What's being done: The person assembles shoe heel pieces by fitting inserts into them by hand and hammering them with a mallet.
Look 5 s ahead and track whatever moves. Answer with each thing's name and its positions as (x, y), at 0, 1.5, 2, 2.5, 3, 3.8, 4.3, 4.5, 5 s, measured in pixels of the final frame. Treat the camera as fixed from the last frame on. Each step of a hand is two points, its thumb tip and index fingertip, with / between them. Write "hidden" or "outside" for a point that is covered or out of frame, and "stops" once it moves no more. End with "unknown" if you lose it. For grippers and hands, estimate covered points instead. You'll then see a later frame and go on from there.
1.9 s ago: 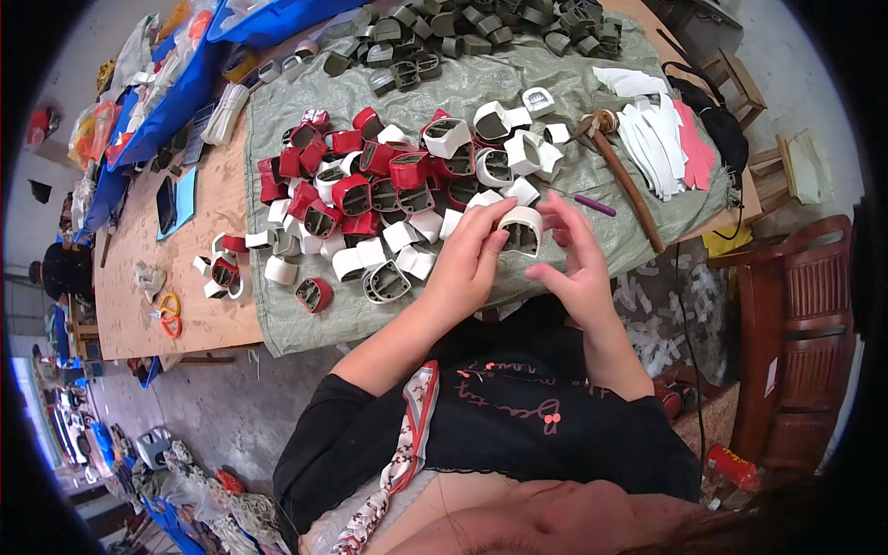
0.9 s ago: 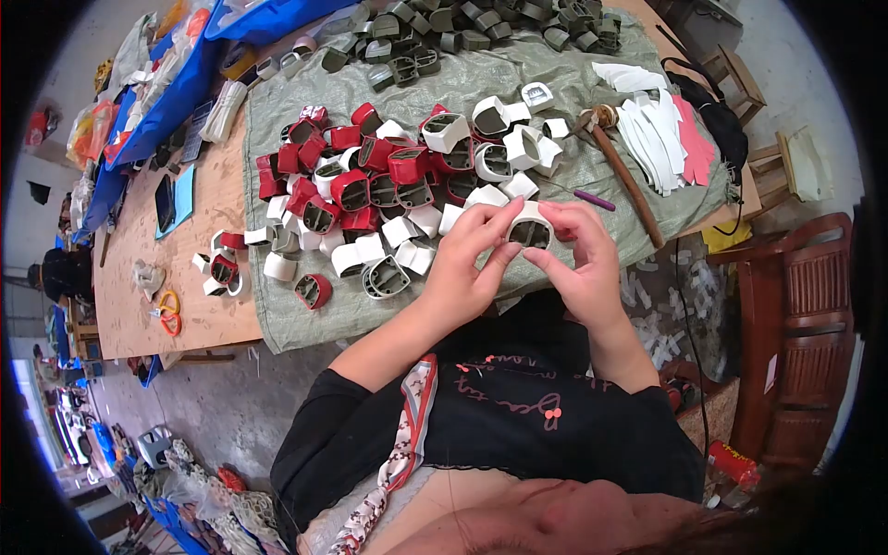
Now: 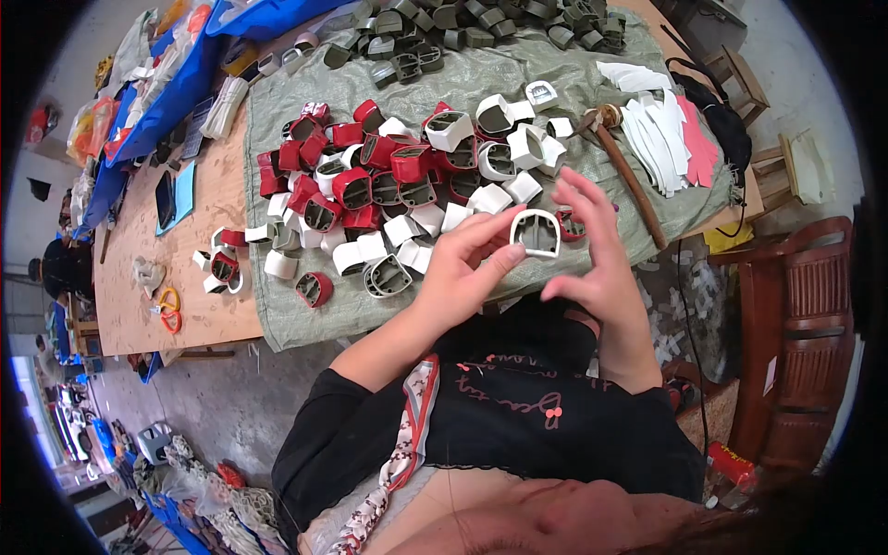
white shoe heel piece: (536, 233) (555, 248) (551, 256) (551, 273) (549, 240) (543, 246) (534, 259) stops
wooden-handled hammer: (622, 165) (622, 165) (622, 165) (622, 165) (622, 165) (628, 147) (601, 255) (581, 264) (588, 269)
left hand: (518, 254)/(524, 208) (538, 281)/(548, 208) (542, 292)/(541, 224) (539, 306)/(547, 245) (543, 251)/(541, 210) (538, 269)/(527, 210) (526, 280)/(517, 221) (524, 280)/(513, 219) (525, 280)/(511, 218)
right hand: (553, 246)/(555, 203) (550, 284)/(569, 216) (548, 295)/(572, 214) (548, 320)/(563, 256) (546, 271)/(572, 211) (635, 169)/(642, 165) (621, 288)/(616, 268) (600, 295)/(600, 276) (600, 302)/(600, 276)

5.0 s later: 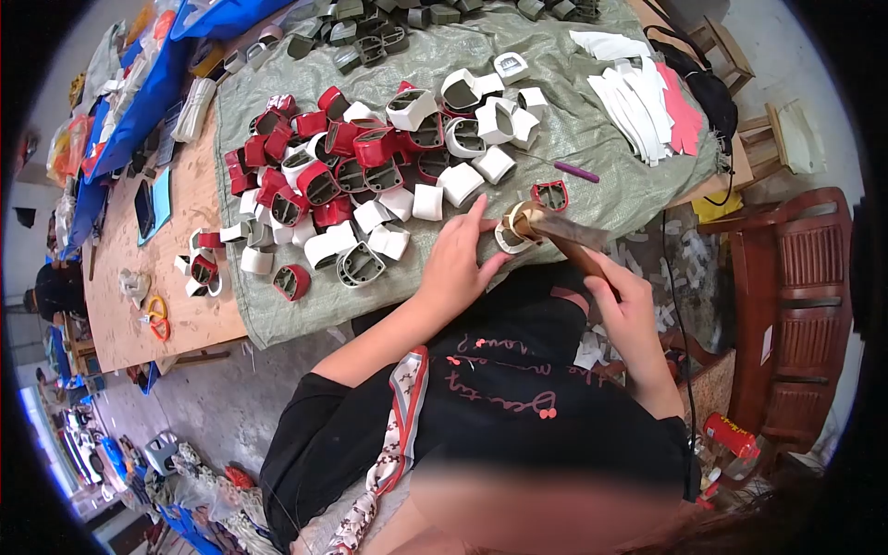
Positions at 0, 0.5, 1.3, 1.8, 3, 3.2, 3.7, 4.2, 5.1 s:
white shoe heel piece: (511, 237) (510, 236) (511, 232) (512, 230) (499, 224) (498, 226) (215, 232) (177, 253) (192, 248)
wooden-handled hammer: (566, 244) (561, 250) (562, 244) (567, 243) (593, 235) (560, 231) (631, 195) (624, 196) (623, 197)
left hand: (503, 259)/(482, 195) (505, 257)/(483, 193) (508, 255)/(476, 186) (507, 253)/(471, 184) (505, 251)/(486, 213) (502, 251)/(484, 214) (234, 248)/(210, 245) (185, 230)/(162, 235) (551, 228)/(534, 159)
right hand: (582, 279)/(581, 250) (582, 281)/(581, 250) (575, 278)/(577, 244) (583, 277)/(580, 245) (599, 269)/(599, 240) (576, 263)/(576, 236) (639, 239)/(630, 224) (628, 237)/(618, 219) (633, 237)/(629, 216)

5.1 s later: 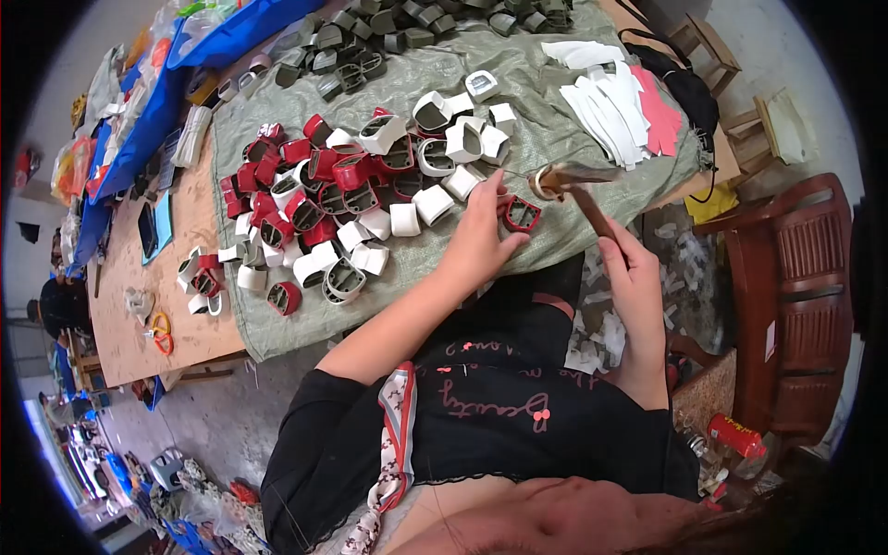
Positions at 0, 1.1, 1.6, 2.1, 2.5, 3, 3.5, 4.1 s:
wooden-handled hammer: (587, 203) (575, 211) (556, 220) (578, 224) (567, 231) (560, 229) (568, 243) (568, 239)
right hand: (601, 241)/(599, 221) (598, 246)/(597, 227) (582, 249)/(580, 224) (595, 262)/(594, 235) (587, 269)/(587, 240) (582, 264)/(582, 237) (587, 275)/(589, 248) (582, 277)/(586, 250)

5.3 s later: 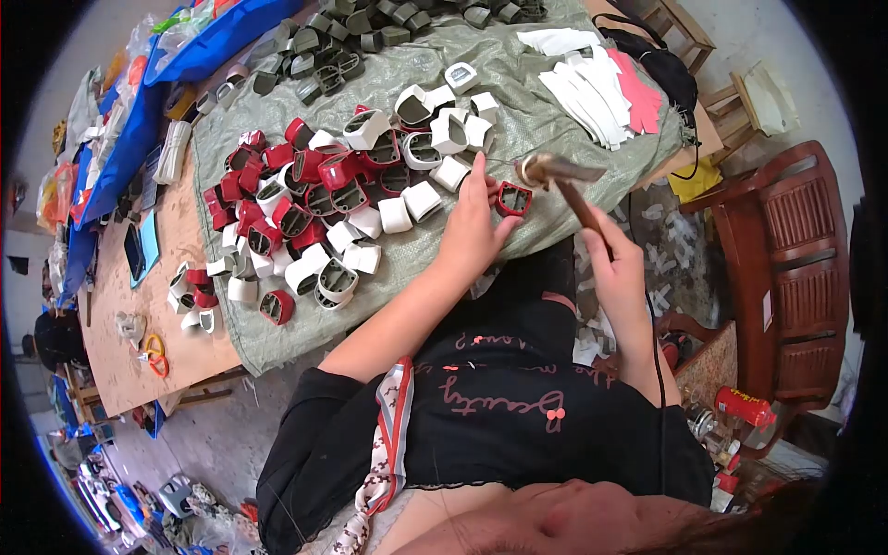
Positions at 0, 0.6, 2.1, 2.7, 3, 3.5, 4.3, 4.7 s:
wooden-handled hammer: (573, 196) (543, 204) (574, 213) (586, 211) (565, 207) (546, 226) (581, 157) (541, 131)
red shoe heel piece: (513, 198) (507, 200) (514, 208) (514, 205) (514, 207) (505, 210) (513, 217) (205, 317)
left hand: (520, 223)/(478, 154) (516, 221)/(474, 154) (491, 189)/(518, 202) (515, 226)/(493, 170) (513, 230)/(484, 169) (511, 231)/(475, 167) (507, 237)/(478, 177) (220, 328)/(178, 306)
right hand: (581, 235)/(582, 209) (570, 231)/(568, 207) (582, 249)/(574, 233) (592, 249)/(590, 225) (581, 248)/(582, 218) (562, 264)/(565, 231) (583, 213)/(586, 184) (556, 162)/(558, 138)

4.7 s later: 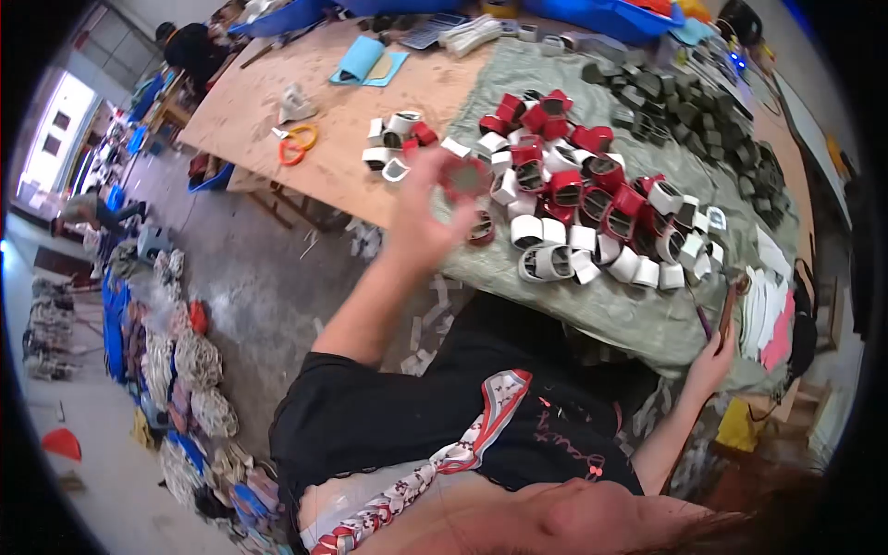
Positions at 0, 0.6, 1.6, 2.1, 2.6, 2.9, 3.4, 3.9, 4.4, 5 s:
wooden-handled hammer: (728, 305) (720, 306) (720, 321) stops
red shoe heel piece: (465, 178) (381, 134) stops
white shoe heel piece: (462, 186) (462, 186) (646, 321) (644, 324) (641, 323) (640, 326) (639, 326) (643, 324) (651, 339) (644, 338)
left hand: (471, 199)/(461, 145) (455, 173)/(438, 146) (648, 331)/(655, 309) (648, 328)/(659, 312) (641, 327)/(653, 309) (640, 328)/(653, 311) (635, 330)/(652, 312) (636, 328)/(657, 304) (652, 346)/(685, 313) (642, 341)/(661, 321)
right hand: (720, 332)/(732, 319) (709, 336)/(727, 320) (653, 345)/(671, 321) (655, 335)/(674, 301) (652, 337)/(673, 298) (654, 342)/(678, 304) (656, 346)/(673, 304) (653, 347)/(677, 302) (659, 357)/(682, 320) (665, 352)/(692, 320)

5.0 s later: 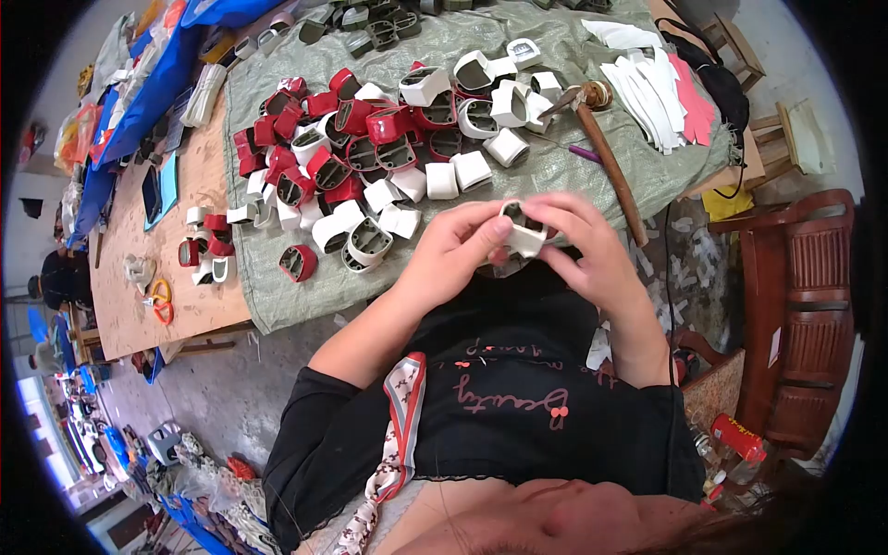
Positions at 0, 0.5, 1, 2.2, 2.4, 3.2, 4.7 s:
wooden-handled hammer: (601, 147) (601, 147) (601, 147) (642, 154) (598, 204) (592, 195) (613, 201)
white shoe heel piece: (523, 229) (533, 234) (531, 250) (523, 204) (526, 203) (526, 202) (534, 189)
left hand: (505, 249)/(515, 209) (521, 257)/(526, 206) (519, 278)/(525, 229) (519, 227)/(500, 177) (520, 226)/(498, 176) (521, 227)/(495, 180) (533, 210)/(508, 193)
right hand: (537, 244)/(536, 190) (536, 272)/(545, 198) (530, 286)/(534, 235) (650, 199)/(646, 187) (628, 241)/(625, 217) (599, 247)/(598, 218) (624, 249)/(624, 221)

